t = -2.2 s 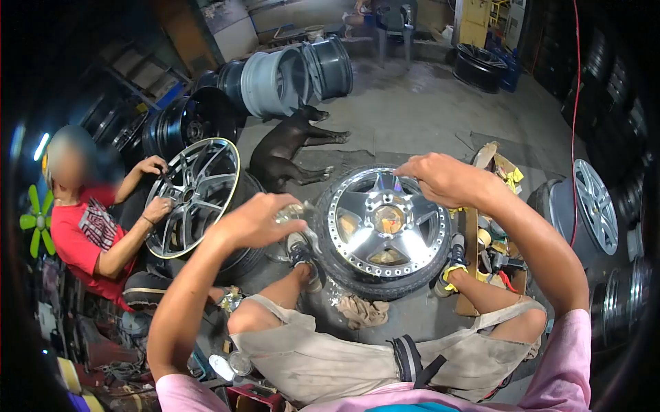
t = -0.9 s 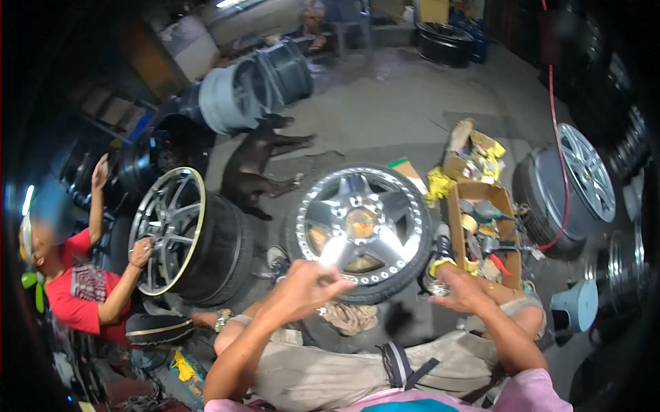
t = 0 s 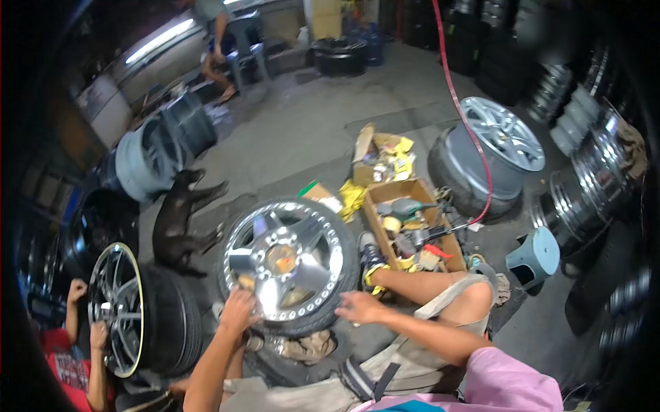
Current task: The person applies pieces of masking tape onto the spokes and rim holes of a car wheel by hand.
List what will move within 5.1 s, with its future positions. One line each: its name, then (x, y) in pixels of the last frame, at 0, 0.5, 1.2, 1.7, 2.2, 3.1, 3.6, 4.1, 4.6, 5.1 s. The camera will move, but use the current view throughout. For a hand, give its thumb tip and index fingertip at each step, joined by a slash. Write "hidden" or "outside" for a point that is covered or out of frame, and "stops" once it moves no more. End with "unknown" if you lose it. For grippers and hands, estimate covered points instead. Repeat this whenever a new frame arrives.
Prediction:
small utility knife: hidden hidden hidden hidden (131, 289) (166, 288) (189, 309) (291, 312) (363, 308) (353, 329)
left hand: (260, 319)/(255, 304) (299, 319)/(283, 310) unknown
right hand: (337, 313)/(341, 298) (339, 259)/(340, 253) (415, 263)/(416, 258) unknown

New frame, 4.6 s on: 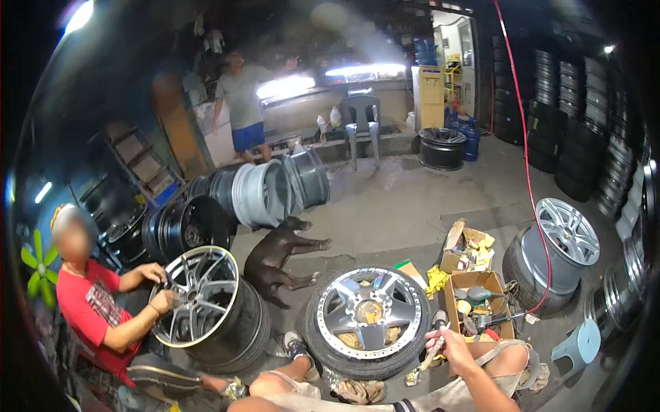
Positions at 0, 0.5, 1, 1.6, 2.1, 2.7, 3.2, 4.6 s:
small utility knife: (433, 351) (417, 371) (424, 363) (413, 356) hidden hidden hidden (423, 323)
left hand: outside/(469, 403) (508, 119)/(480, 115) (385, 273)/(380, 272) (337, 345)/(336, 330) (352, 358)/(350, 339) (371, 357)/(361, 343) (371, 356)/(368, 349) (331, 326)/(322, 326)
right hand: (444, 327)/(427, 337) (417, 355)/(410, 365) (427, 351)/(422, 361) (411, 349)/(408, 354) (422, 278)/(414, 268) (251, 219)/(207, 206) (522, 234)/(481, 218) (418, 326)/(427, 326)

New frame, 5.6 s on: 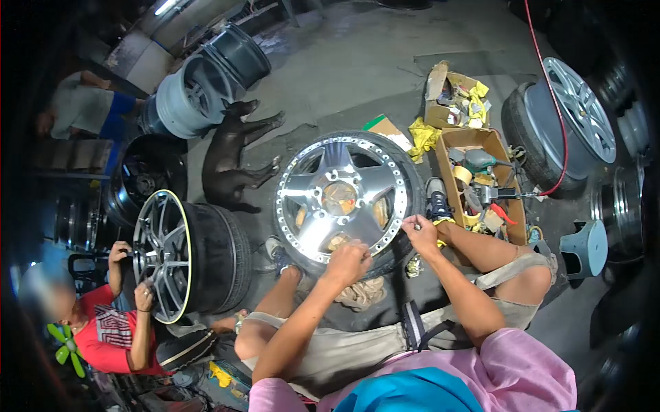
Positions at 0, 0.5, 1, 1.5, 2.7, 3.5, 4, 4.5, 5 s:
small utility knife: (415, 225) (423, 239) (414, 229) (412, 229) (408, 263) (399, 248) (393, 277) (394, 266) (384, 255)
left hand: (367, 259)/(364, 256) (376, 240)/(374, 238) (396, 225)/(394, 219) (398, 234)/(394, 232) (389, 250)/(391, 235) (372, 262)/(369, 258) (379, 279)/(380, 271) (335, 302)/(327, 303) (357, 292)/(353, 286)
right hand: (403, 224)/(405, 223) (414, 236)/(416, 235) (407, 229)/(407, 227) (406, 229)/(407, 227) (402, 263)/(405, 260) (397, 252)/(400, 248) (389, 280)/(393, 277) (379, 268)/(381, 269) (374, 256)/(378, 260)

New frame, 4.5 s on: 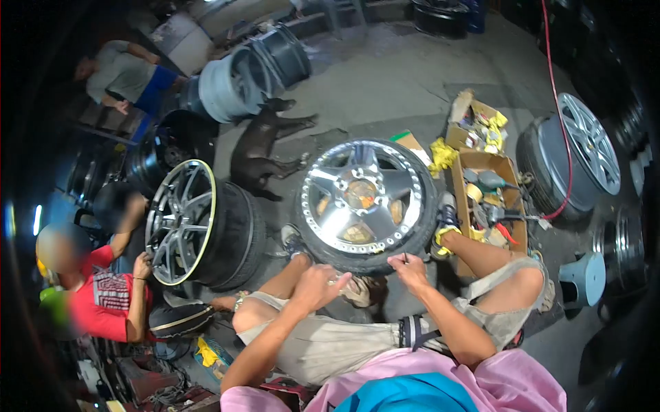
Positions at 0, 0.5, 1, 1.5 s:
small utility knife: (402, 260) (394, 250) (380, 271) (387, 274)
left hand: (345, 280)/(337, 280) (366, 274)/(363, 269) (369, 269)/(359, 267) (350, 258)/(353, 255)
right hand: (389, 260)/(390, 262) (384, 250)/(388, 254) (369, 271)/(370, 278) (379, 273)/(381, 279)

